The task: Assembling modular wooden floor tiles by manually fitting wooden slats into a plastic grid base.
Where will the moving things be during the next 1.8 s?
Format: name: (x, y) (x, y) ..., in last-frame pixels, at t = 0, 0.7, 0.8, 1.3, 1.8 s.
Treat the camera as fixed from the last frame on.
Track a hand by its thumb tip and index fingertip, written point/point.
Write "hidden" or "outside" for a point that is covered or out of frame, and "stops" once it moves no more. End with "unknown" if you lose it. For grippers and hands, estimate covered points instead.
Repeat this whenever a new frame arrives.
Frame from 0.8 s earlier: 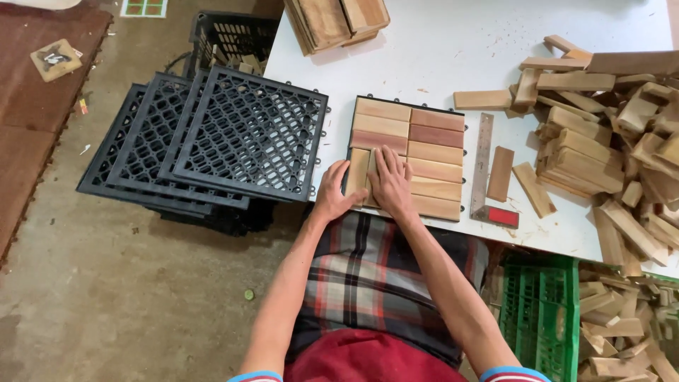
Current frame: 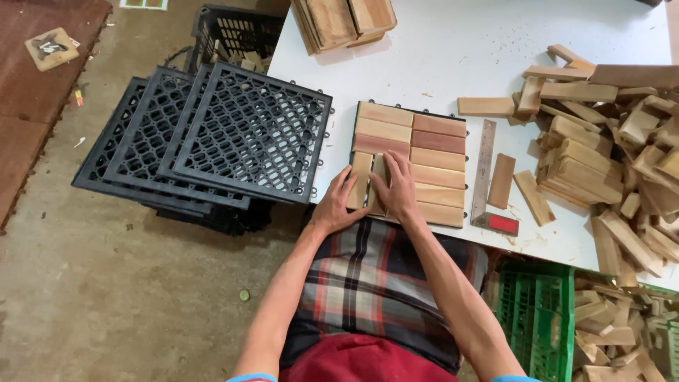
right hand: (369, 176)/(384, 153) (372, 195)/(383, 174) (372, 199)/(384, 177) (368, 199)/(381, 175) (379, 220)/(395, 182)

